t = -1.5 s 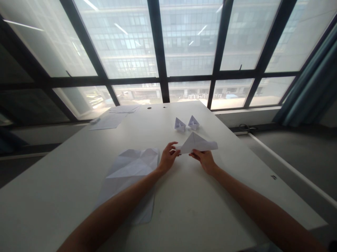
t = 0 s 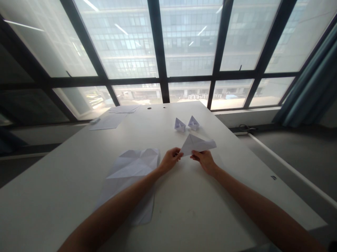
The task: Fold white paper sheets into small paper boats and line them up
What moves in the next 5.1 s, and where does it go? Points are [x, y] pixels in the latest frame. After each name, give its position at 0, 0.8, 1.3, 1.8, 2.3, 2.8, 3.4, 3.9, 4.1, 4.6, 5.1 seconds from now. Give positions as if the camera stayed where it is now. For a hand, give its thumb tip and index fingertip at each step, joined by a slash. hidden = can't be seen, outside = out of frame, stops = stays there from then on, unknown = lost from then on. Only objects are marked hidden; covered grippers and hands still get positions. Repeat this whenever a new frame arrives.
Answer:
folded white paper boat: [195, 143] [194, 144] [190, 143] [189, 143] [190, 143] [188, 143] [190, 144] [190, 145] [190, 144] [190, 145] [191, 150]
left hand: [184, 153]/[183, 155] [183, 151]/[183, 152] [182, 151]/[182, 150] [182, 151]/[181, 149] [182, 150]/[182, 149] [181, 149]/[180, 149] [182, 150]/[181, 149] stops
right hand: [191, 151]/[193, 151] [191, 152]/[191, 152] [211, 139]/[206, 143] [206, 146]/[205, 143] [207, 146]/[208, 145] [202, 150]/[200, 145] [207, 145]/[205, 143] [206, 145]/[206, 144] [204, 146]/[205, 146] [204, 147]/[204, 146] [206, 150]/[204, 148]

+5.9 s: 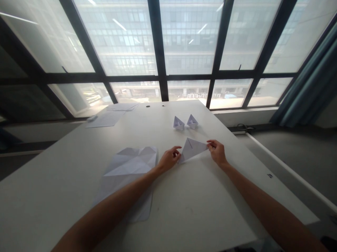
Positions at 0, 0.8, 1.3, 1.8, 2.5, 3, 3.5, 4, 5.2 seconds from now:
folded white paper boat: [192, 148] [193, 145] [193, 143] [194, 141] [195, 140] [193, 141] [193, 141] [192, 142] [191, 152]
left hand: [180, 154]/[182, 148] [183, 155]/[183, 154] [181, 153]/[175, 154] [181, 150]/[179, 149] [180, 149]/[180, 150] [179, 147]/[178, 146] [181, 149]/[183, 151] [182, 151]/[183, 150] [181, 157]/[183, 158]
right hand: [207, 144]/[207, 142] [210, 141]/[209, 140] [209, 141]/[210, 140] [211, 140]/[211, 139] [211, 140]/[212, 139] [211, 140]/[211, 139] [210, 141]/[210, 140] [209, 141]/[209, 140] [205, 149]/[203, 151]

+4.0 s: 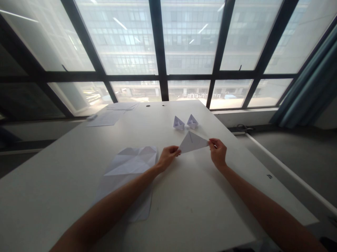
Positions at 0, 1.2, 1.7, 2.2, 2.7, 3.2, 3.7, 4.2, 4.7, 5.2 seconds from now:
folded white paper boat: [192, 142] [191, 152] [189, 153] [188, 153] [187, 150] [186, 151] [186, 152] [188, 157] [189, 159] [190, 159]
left hand: [182, 151]/[182, 150] [180, 157]/[182, 158] [178, 162]/[190, 155] [180, 159]/[185, 156] [182, 155]/[182, 149] [179, 147]/[180, 140] [181, 150]/[181, 140] [183, 154]/[183, 142] [189, 167]/[190, 152] [190, 170]/[189, 152]
right hand: [209, 141]/[209, 140] [204, 149]/[203, 151] [197, 154]/[195, 149] [194, 157]/[193, 151] [195, 155]/[191, 149] [196, 151]/[190, 144] [198, 153]/[189, 148] [196, 154]/[192, 146] [192, 157]/[188, 148] [197, 156]/[193, 148]

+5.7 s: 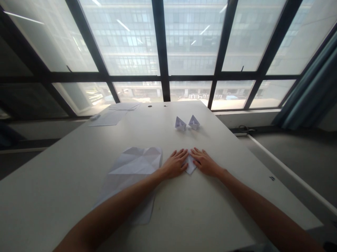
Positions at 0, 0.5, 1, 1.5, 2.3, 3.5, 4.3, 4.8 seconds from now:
folded white paper boat: [190, 162] [189, 163] [188, 161] [190, 158] [191, 160] [193, 164] [189, 158] [187, 154]
left hand: [188, 164]/[190, 153] [188, 167]/[191, 153] [182, 156]/[187, 151] [183, 162]/[187, 158] [183, 155]/[184, 151] [191, 169]/[193, 155] [182, 148]/[180, 142] [181, 148]/[181, 142]
right hand: [194, 161]/[189, 152] [194, 162]/[188, 153] [194, 162]/[188, 155] [198, 157]/[191, 154] [199, 155]/[196, 153] [193, 156]/[189, 151] [191, 156]/[193, 155] [191, 152]/[189, 150]

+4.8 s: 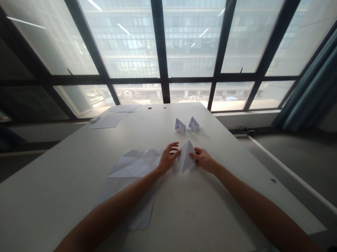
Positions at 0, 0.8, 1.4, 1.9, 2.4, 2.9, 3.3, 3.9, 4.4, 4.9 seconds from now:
folded white paper boat: [187, 156] [187, 153] [187, 162] [183, 154] [182, 160] [181, 165] [182, 165] [187, 155] stops
left hand: [181, 150]/[181, 144] [188, 158]/[191, 158] [190, 160]/[192, 169] [183, 152]/[187, 157] [180, 149]/[185, 152] [177, 147]/[183, 150] [176, 145]/[182, 148] [184, 154]/[191, 155] [188, 155]/[189, 160] [186, 155]/[188, 153]
right hand: [191, 154]/[189, 152] [188, 154]/[189, 152] [189, 150]/[189, 156] [189, 152]/[192, 159] [188, 155]/[192, 161] [187, 158]/[192, 163] [188, 157]/[193, 163] [192, 151]/[193, 158] [191, 154]/[192, 155] [190, 156]/[188, 150]

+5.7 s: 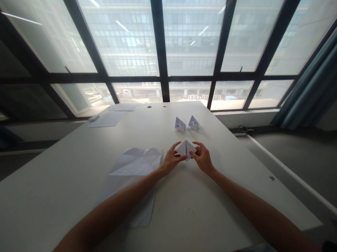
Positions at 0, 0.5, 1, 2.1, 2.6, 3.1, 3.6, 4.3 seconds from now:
folded white paper boat: [186, 149] [187, 153] [188, 160] [184, 152] [184, 161] [187, 163] [187, 159] [186, 147]
left hand: [188, 156]/[182, 143] [189, 157]/[188, 158] [191, 162]/[187, 164] [186, 155]/[187, 156] [186, 154]/[186, 159] [189, 156]/[185, 163] [184, 149]/[184, 156] [172, 143]/[172, 144]
right hand: [190, 152]/[192, 144] [188, 155]/[189, 157] [188, 156]/[189, 159] [186, 159]/[188, 164] [186, 158]/[190, 162] [188, 154]/[189, 159] [191, 150]/[193, 155] [202, 142]/[202, 144]

